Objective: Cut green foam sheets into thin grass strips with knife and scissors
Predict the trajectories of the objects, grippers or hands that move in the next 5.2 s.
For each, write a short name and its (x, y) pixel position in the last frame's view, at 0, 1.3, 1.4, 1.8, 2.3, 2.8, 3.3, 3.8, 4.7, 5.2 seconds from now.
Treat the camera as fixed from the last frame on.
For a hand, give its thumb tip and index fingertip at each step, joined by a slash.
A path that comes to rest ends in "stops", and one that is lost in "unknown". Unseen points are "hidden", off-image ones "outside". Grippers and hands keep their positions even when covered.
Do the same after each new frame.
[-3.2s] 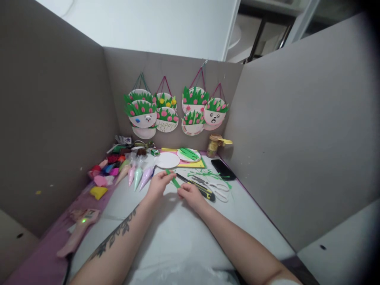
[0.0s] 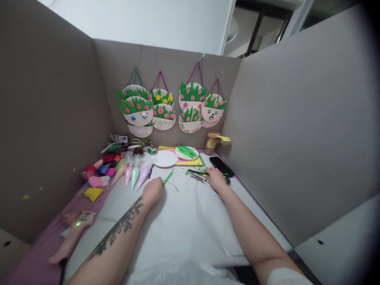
green foam strip: (167, 178) (171, 183) (174, 183) (180, 184) (178, 184) (180, 180) (180, 180) (176, 183) (170, 187) (166, 186)
left hand: (160, 186)/(161, 186) (162, 186)/(163, 187) (164, 186)/(165, 186) (172, 187)/(173, 187) (174, 184)/(174, 183) (176, 185)/(177, 183) (176, 182)/(176, 181) (169, 186)/(170, 187) (166, 187)/(168, 188) (163, 185)/(165, 186)
right hand: (207, 176)/(203, 172) (184, 186)/(182, 181) (185, 185)/(182, 178) (185, 181)/(185, 180) (184, 185)/(181, 182) (185, 181)/(183, 180) (185, 183)/(184, 180) (184, 183)/(182, 182) (174, 185)/(173, 186) (169, 183)/(168, 184)

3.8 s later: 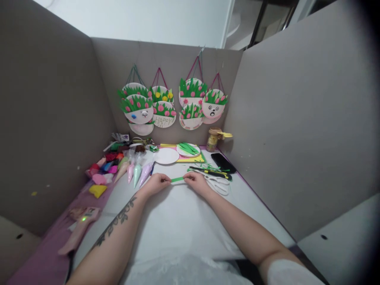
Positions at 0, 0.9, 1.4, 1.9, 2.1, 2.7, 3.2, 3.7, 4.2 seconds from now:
green foam strip: (177, 180) (172, 183) (168, 182) (166, 183) (166, 183) (166, 183) (165, 183) (168, 183) (169, 182)
left hand: (170, 183)/(171, 183) (167, 184)/(170, 185) (164, 182)/(167, 183) (163, 182)/(165, 183) (160, 183)/(163, 184) (150, 185)/(155, 186) (155, 184)/(160, 185) (162, 183)/(166, 184) (164, 182)/(166, 185)
right hand: (185, 180)/(183, 179) (176, 182)/(174, 183) (170, 180)/(169, 181) (168, 181)/(167, 182) (169, 181)/(169, 182) (179, 179)/(178, 182) (174, 180)/(172, 182) stops

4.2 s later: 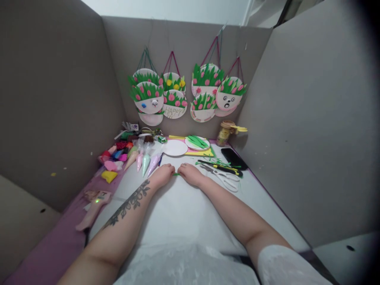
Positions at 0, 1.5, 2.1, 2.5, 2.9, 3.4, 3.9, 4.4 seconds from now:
green foam strip: (176, 173) (178, 175) (183, 174) (184, 173) (182, 173) (183, 171) stops
left hand: (171, 173)/(173, 176) (173, 176)/(172, 178) (176, 177)/(177, 177) (176, 177)/(177, 177) (174, 175)/(176, 176) (179, 173)/(180, 177) (183, 172)/(183, 175) (182, 172)/(181, 174)
right hand: (180, 173)/(179, 175) (183, 176)/(181, 178) (191, 175)/(189, 177) (195, 171)/(191, 171) (189, 171)/(188, 173) (188, 169)/(185, 168) (189, 170)/(188, 169) (188, 169)/(187, 169)

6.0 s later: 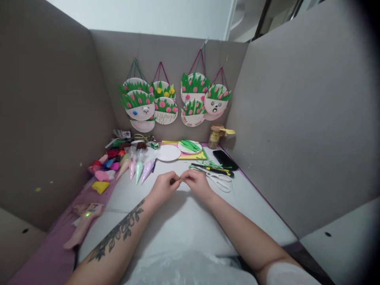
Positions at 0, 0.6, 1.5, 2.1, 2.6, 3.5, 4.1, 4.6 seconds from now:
green foam strip: (180, 179) (179, 178) (180, 178) (180, 177) (180, 177) (180, 175) (182, 180) (174, 191)
right hand: (183, 178)/(182, 181) (183, 179)/(183, 178) (183, 179)/(184, 179) (184, 178)/(184, 178) (184, 176)/(185, 175) (185, 171)/(185, 171) (186, 177)/(184, 176) (184, 174)/(186, 175)

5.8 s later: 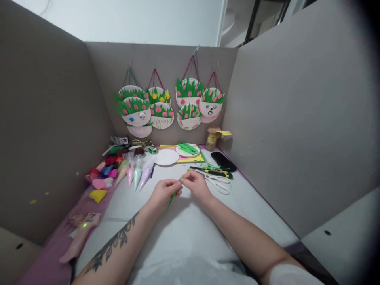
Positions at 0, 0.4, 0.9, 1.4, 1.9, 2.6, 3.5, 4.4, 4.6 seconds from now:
green foam strip: (174, 194) (174, 192) (179, 184) (172, 197) (177, 196) (181, 178) (177, 177) (180, 180) (180, 179)
left hand: (184, 183)/(182, 186) (184, 183)/(180, 186) (181, 184)/(179, 190) (183, 183)/(181, 187) (183, 184)/(185, 188) (174, 181)/(175, 183) (175, 180)/(173, 178) (176, 182)/(177, 180) (176, 182)/(177, 181)
right hand: (181, 180)/(185, 181) (181, 180)/(185, 179) (180, 180)/(188, 175) (183, 179)/(180, 175) (190, 173)/(189, 176) (186, 177)/(183, 174) (187, 177)/(185, 178) (184, 178)/(183, 179) (183, 179)/(182, 179)

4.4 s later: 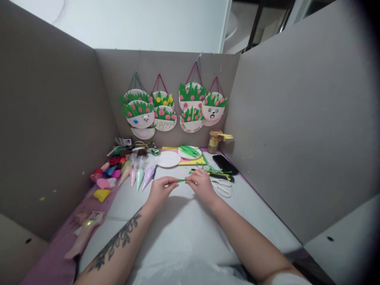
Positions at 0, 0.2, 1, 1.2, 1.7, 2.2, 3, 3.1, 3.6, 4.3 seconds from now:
green foam strip: (182, 181) (181, 180) (181, 183) (181, 181) (180, 182) (179, 183) (180, 182) (179, 181) (178, 181) (184, 193)
right hand: (185, 180)/(184, 181) (185, 180)/(183, 181) (183, 182)/(182, 182) (183, 182)/(183, 184) (183, 183)/(183, 185) (181, 183)/(180, 186) (182, 182)/(182, 186) (182, 183)/(181, 187) (183, 183)/(183, 186) (180, 191)/(180, 193)

